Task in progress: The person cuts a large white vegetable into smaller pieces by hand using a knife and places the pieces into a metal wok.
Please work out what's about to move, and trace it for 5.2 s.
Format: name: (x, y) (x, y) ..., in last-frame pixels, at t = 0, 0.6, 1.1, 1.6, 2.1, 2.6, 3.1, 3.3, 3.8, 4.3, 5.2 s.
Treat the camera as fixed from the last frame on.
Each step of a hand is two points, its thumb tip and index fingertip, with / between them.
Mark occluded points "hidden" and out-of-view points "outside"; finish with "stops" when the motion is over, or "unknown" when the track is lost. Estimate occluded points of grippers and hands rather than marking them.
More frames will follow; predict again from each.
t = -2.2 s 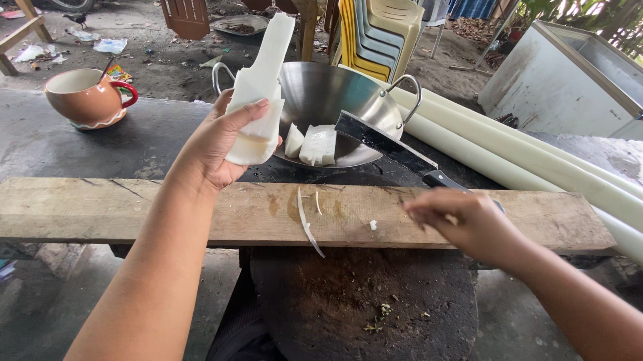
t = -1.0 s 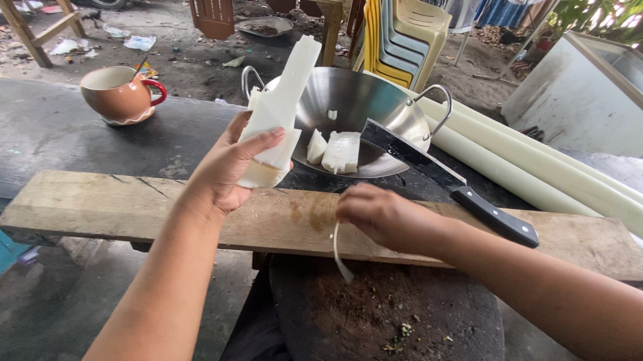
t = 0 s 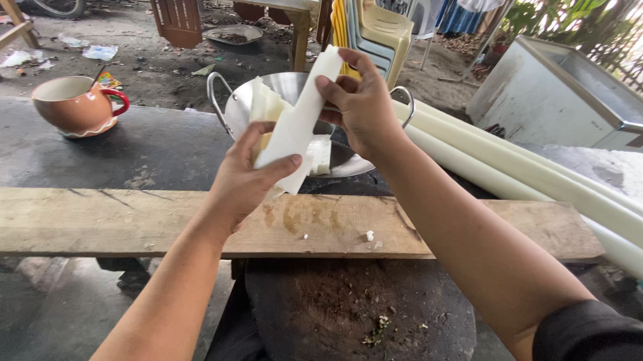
long stepped white vegetable stalk piece: (301, 122) (301, 165) (304, 181) (304, 184) (302, 184) (305, 185) (314, 195) (313, 195) (313, 194) (327, 186) (354, 192)
wide grooved white vegetable stalk piece: (263, 112) (269, 150) (276, 162) (278, 162) (276, 162) (280, 162) (291, 165) (293, 163) (292, 162) (301, 153) (289, 161)
left hand: (303, 160)/(288, 131) (291, 201)/(283, 167) (292, 214)/(286, 180) (293, 215)/(288, 180) (293, 214)/(286, 181) (295, 211)/(293, 183) (306, 216)/(301, 191) (304, 215)/(300, 190) (304, 207)/(302, 188) (318, 184)/(317, 174) (277, 151)/(288, 141)
right hand: (318, 78)/(336, 53) (334, 125)/(347, 103) (340, 146)/(356, 128) (342, 149)/(356, 133) (336, 147)/(349, 130) (340, 150)/(355, 139) (350, 163)/(364, 154) (349, 164)/(361, 157) (348, 163)/(353, 158) (360, 151)/(351, 153) (377, 153)/(395, 133)

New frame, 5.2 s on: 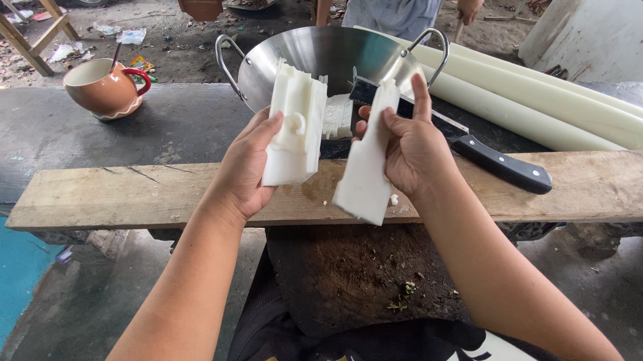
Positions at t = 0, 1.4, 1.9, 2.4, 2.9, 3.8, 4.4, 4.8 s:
wide grooved white vegetable stalk piece: (294, 125) (318, 126) (325, 120) (325, 118) (321, 114) (307, 106) (279, 102) (299, 99)
small white vegetable chunk: hidden hidden hidden hidden hidden hidden (347, 60) (331, 50)
left hand: (278, 114)/(293, 103) (293, 104)/(326, 110) (313, 100)/(320, 89) (315, 103)/(325, 87) (314, 109)/(323, 95) (284, 109)/(301, 106) (262, 108)/(271, 95) (277, 106)/(286, 91)
right hand: (393, 109)/(415, 85) (302, 138)/(309, 79) (310, 125)/(313, 94) (311, 118)/(315, 91) (310, 120)/(329, 67) (340, 56)/(342, 68) (356, 50)/(352, 47) (337, 49)/(336, 33)

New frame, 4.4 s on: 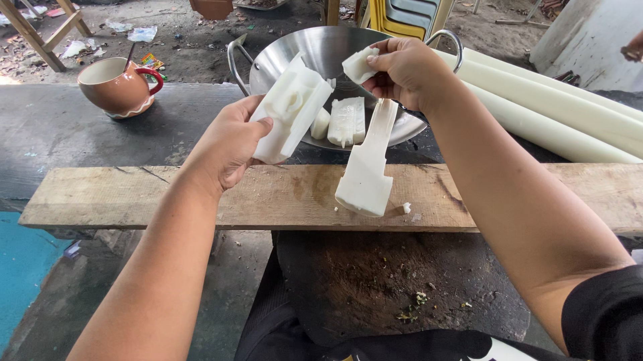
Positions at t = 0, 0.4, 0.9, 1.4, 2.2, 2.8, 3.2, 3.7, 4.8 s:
long stepped white vegetable stalk piece: (370, 164) (370, 164) (370, 164) (370, 164) (357, 154) (295, 168) (292, 175) (331, 162) (370, 130)
wide grooved white vegetable stalk piece: (291, 108) (311, 105) (316, 102) (295, 99) (315, 104) stops
small white vegetable chunk: (360, 65) (343, 55) hidden hidden hidden hidden hidden hidden hidden
left hand: (273, 114)/(282, 100) (289, 112)/(298, 97) (296, 103)/(306, 91) (296, 84)/(286, 82) (377, 158)/(375, 137) (298, 175)/(304, 167) (288, 164)/(315, 180) (319, 155)/(359, 162) (385, 156)/(354, 100)
right hand: (369, 55)/(365, 52) (351, 54)/(349, 38) (340, 70)/(333, 52) (381, 117)/(352, 95) (381, 169)/(382, 138) (407, 221)/(388, 203) (427, 222)/(402, 208) (434, 114)/(407, 121) (383, 76)/(375, 93)

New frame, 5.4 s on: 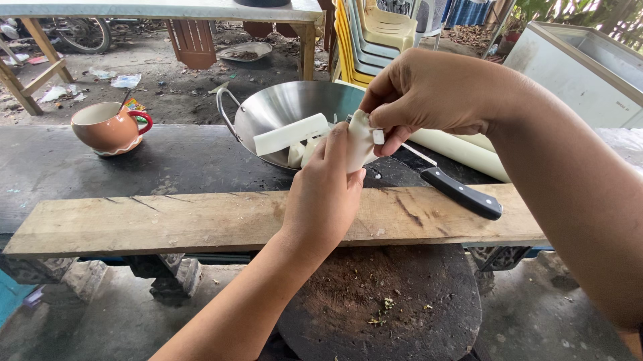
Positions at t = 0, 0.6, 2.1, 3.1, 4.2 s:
black-handled cleaver knife: (422, 168) (422, 168) (384, 140) (434, 212) (423, 227)
long stepped white vegetable stalk piece: (359, 143) (344, 141) (329, 157) (314, 211) (320, 218)
left hand: (364, 168)/(345, 127) (355, 167)/(339, 129) (329, 176)/(340, 142) (389, 208)/(387, 204) (394, 206)/(398, 202)
right hand: (362, 125)/(362, 126) (363, 139)/(354, 145) (395, 160)/(390, 147) (448, 235)/(439, 200) (424, 250)/(429, 211)

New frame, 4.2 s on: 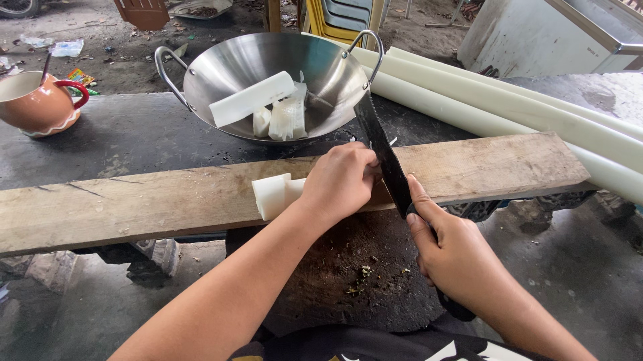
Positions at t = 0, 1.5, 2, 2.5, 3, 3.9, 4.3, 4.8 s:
black-handled cleaver knife: (401, 196) (340, 76) (374, 63) (424, 171) (412, 182) (418, 186) (407, 191) (412, 188)
steel wok with two handles: (273, 87) (226, 98) (199, 100) stops
long stepped white vegetable stalk piece: (289, 193) (324, 183) (324, 183) (299, 190) stops
left hand: (370, 174)/(374, 169) (113, 104)/(128, 109) (166, 94)/(91, 83) (381, 177)/(376, 165) (379, 167)/(375, 161) (380, 161)/(375, 161) (377, 162)/(377, 161) (375, 163)/(375, 164)
right hand: (403, 219)/(407, 177) (329, 85)/(330, 81) (370, 81)/(371, 75) (420, 183)/(424, 139) (407, 198)/(408, 149) (414, 202)/(413, 154) (405, 207)/(405, 162) (408, 207)/(408, 159)

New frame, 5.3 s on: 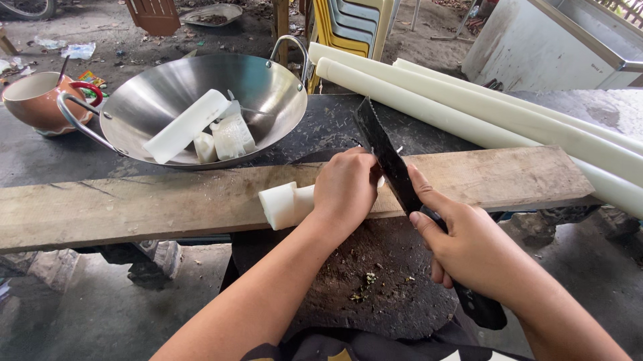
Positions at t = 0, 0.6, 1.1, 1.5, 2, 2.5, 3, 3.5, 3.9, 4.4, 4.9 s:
black-handled cleaver knife: (411, 202) (404, 207) (407, 206) (412, 204) (412, 204) (412, 202) (406, 204) (399, 207) (402, 212) (403, 203) (403, 200)
long stepped white vegetable stalk piece: (296, 203) (294, 204) (295, 203) (295, 203) (293, 203) (295, 202) (291, 204) (287, 203) (282, 202) stops
left hand: (373, 175)/(375, 173) (370, 172)/(376, 174) (371, 173)/(375, 174) (371, 172)/(373, 173) (370, 169)/(372, 170) (369, 171)/(370, 173) (359, 188)/(364, 183) (358, 184)/(366, 181) (348, 191)/(371, 166) (347, 191)/(363, 177) (347, 191)/(361, 178)
right hand: (407, 221)/(408, 172) (403, 224)/(403, 177) (402, 223)/(402, 174) (409, 219)/(406, 171) (407, 221)/(406, 172) (406, 221)/(404, 171) (401, 221)/(398, 174) (394, 223)/(392, 174) (395, 230)/(395, 180) (399, 221)/(399, 172) (397, 219)/(399, 168)

